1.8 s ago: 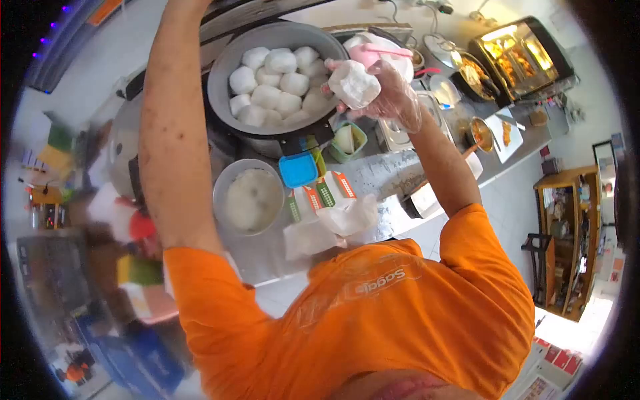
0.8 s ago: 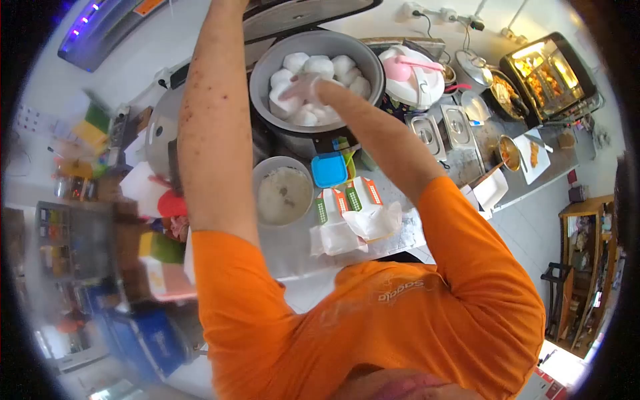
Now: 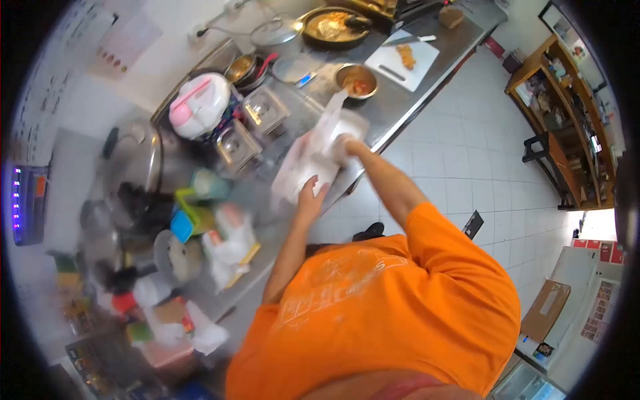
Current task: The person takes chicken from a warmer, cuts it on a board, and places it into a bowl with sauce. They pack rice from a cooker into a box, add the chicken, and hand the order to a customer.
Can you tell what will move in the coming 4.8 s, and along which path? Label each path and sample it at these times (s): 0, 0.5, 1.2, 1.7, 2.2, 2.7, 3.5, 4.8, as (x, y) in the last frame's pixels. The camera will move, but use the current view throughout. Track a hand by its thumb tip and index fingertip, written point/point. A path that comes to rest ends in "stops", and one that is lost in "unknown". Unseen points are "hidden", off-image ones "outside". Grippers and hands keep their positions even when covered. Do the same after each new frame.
wrapped white rice ball: (340, 148) hidden hidden (405, 84) (416, 67) (453, 41) (476, 21) hidden
white takeout box: (340, 130) (341, 136) (365, 97) (420, 49) (432, 35) (472, 15) (489, 11) outside
white takeout box: (305, 178) (294, 189) (335, 157) (413, 102) (429, 79) (453, 29) (472, 13) outside
sliced fried chicken: (405, 56) (405, 56) (405, 56) (414, 33) (432, 35) (468, 23) (490, 13) outside
left hand: (325, 185)/(313, 173) (329, 165)/(324, 162) (346, 138)/(337, 143) (405, 86)/(401, 91) (414, 69)/(414, 76) (449, 37)/(447, 42) (473, 20)/(471, 20) (487, 55)/(483, 56)
right hand: (342, 155)/(340, 149) (420, 96)/(412, 72) (404, 68)/(400, 58) (410, 44)/(406, 39) (426, 50)/(416, 50) (477, 36)/(474, 34) (517, 61)/(516, 61) (477, 7)/(475, 6)

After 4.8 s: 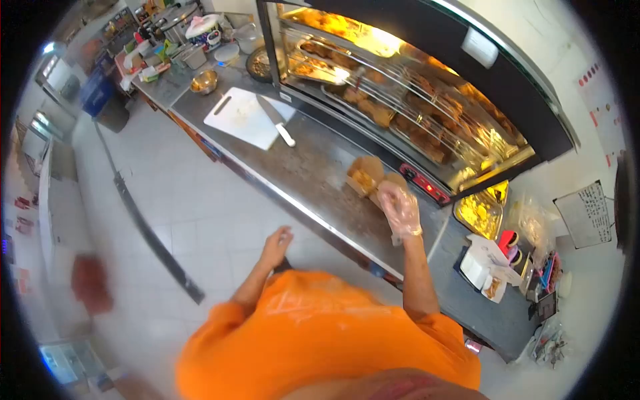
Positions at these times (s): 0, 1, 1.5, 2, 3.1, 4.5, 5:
left hand: (293, 239)/(291, 231) (211, 182)/(212, 181) (204, 142)/(208, 139) (202, 137)/(205, 135) (213, 114)/(213, 113) (217, 111)/(218, 107) (209, 116)/(211, 113)

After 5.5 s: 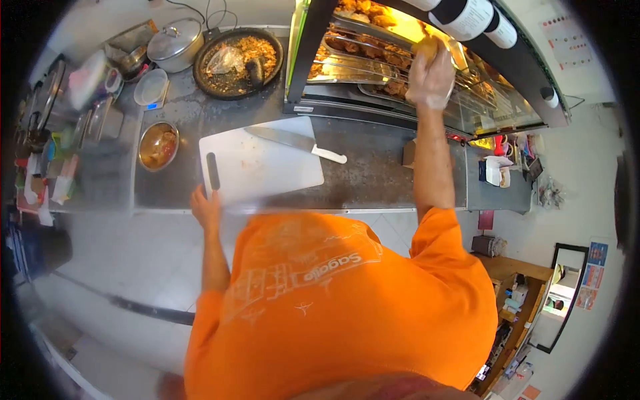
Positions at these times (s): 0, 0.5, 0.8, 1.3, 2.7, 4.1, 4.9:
small fried chicken piece: (426, 48) (260, 169) (264, 166) (257, 169) hidden hidden hidden
white-handled knife: (296, 143) (296, 143) (285, 137) (295, 143) (295, 143) (257, 169) (269, 164)
left hand: (214, 192)/(200, 185) (208, 217)/(196, 210) (206, 220)/(194, 213) (214, 179)/(204, 171) (214, 208)/(204, 203) (236, 139)/(233, 132) (265, 122)/(262, 125)
right hand: (414, 57)/(421, 43) (266, 169)/(256, 155) (311, 152)/(309, 144) (265, 173)/(253, 169) (436, 19)/(443, 5) (272, 177)/(276, 176) (290, 181)/(290, 177)

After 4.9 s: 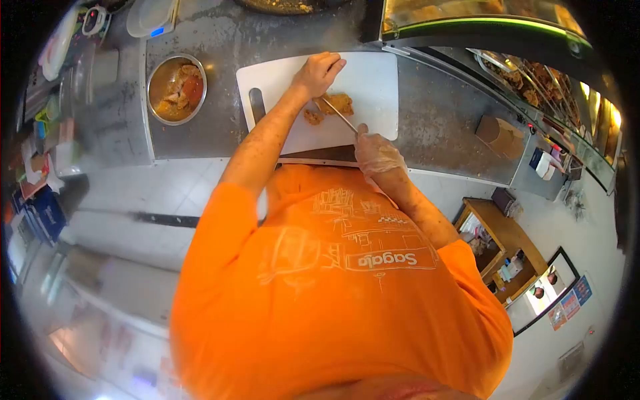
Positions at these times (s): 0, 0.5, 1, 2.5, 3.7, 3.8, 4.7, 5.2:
long fried chicken fillet: (329, 107) (329, 107) (329, 107) (322, 112) (541, 171) (534, 157) (565, 244) hidden
white-handled knife: (341, 115) (351, 113) (352, 109) (386, 78) stops
brown paper food tray: (493, 133) (493, 133) (493, 133) (493, 133) (491, 129) (493, 129) (517, 141) (517, 141)
brown paper food tray: (511, 143) (511, 143) (511, 143) (511, 143) (509, 140) (509, 141) (530, 148) (530, 148)
left hand: (345, 65)/(338, 65) (358, 59)/(349, 63) (363, 56)/(354, 59) (239, 152)/(244, 158) (485, 126)/(473, 114) (489, 128)/(473, 113) (455, 147)/(449, 135) (312, 172)/(315, 159)
right hand: (368, 148)/(367, 141) (371, 144)/(370, 137) (369, 134)/(373, 132) (319, 118)/(328, 97) (549, 173)/(547, 169) (541, 157)/(540, 157) (546, 187)/(548, 182) (576, 90)/(579, 76)

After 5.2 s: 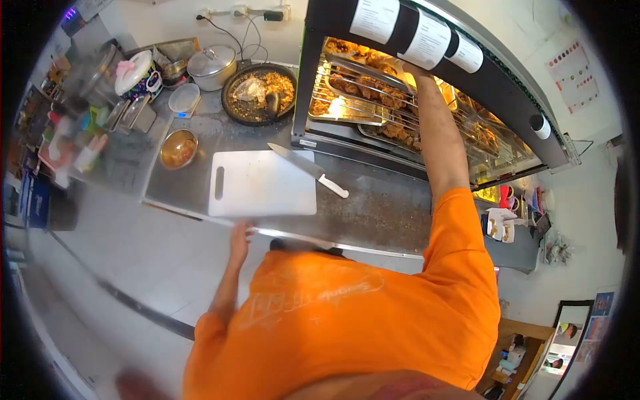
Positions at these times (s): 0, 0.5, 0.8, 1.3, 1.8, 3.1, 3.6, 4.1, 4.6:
fried chicken piece: hidden (403, 74) (281, 181) (276, 185) (276, 185) (276, 185) (279, 181) (433, 200) (488, 225)
white-handled knife: (308, 168) (308, 168) (308, 168) (302, 160) (285, 192) (288, 163) (294, 167) stops
left hand: (242, 222)/(249, 220) (245, 218)/(254, 218) (236, 218)/(244, 218) (224, 197)/(229, 197) (273, 165)/(270, 164) (222, 213)/(223, 215) (230, 218)/(233, 219) (304, 201)/(300, 201) (367, 223)/(360, 228)
right hand: (393, 81)/(395, 73) (398, 78)/(403, 74) (277, 183)/(280, 175) (322, 177)/(322, 169) (292, 196)/(300, 200) (288, 176)/(295, 171) (274, 195)/(272, 191) (441, 201)/(436, 196) (490, 228)/(490, 228)

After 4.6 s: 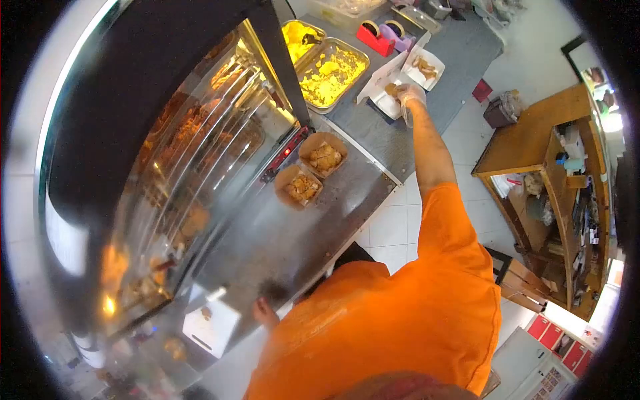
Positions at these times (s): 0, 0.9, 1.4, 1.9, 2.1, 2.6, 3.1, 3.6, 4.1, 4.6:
white-handled knife: (207, 299) (207, 299) (207, 299) (207, 299) (207, 299) (202, 310) (150, 338) (147, 328) (164, 323) (190, 330)
white cutting board: (211, 322) (211, 322) (211, 322) (211, 322) (216, 323) (220, 352) (141, 332) (144, 327) (171, 365) (212, 344)
left hand: (261, 298)/(264, 301) (249, 347)/(251, 345) (225, 357)/(226, 356) (213, 343)/(207, 346) (223, 350)/(219, 350) (243, 379)/(241, 374) (151, 349)/(150, 348) (153, 345)/(151, 342) (184, 383)/(181, 380) (218, 364)/(216, 361)
right hand: (398, 92)/(399, 89) (223, 323)/(212, 318) (203, 324)/(200, 323) (109, 309)/(106, 292) (187, 311)/(187, 310) (213, 313)/(214, 308) (163, 345)/(161, 342) (164, 343)/(159, 335) (186, 340)/(185, 332) (194, 338)/(197, 332)

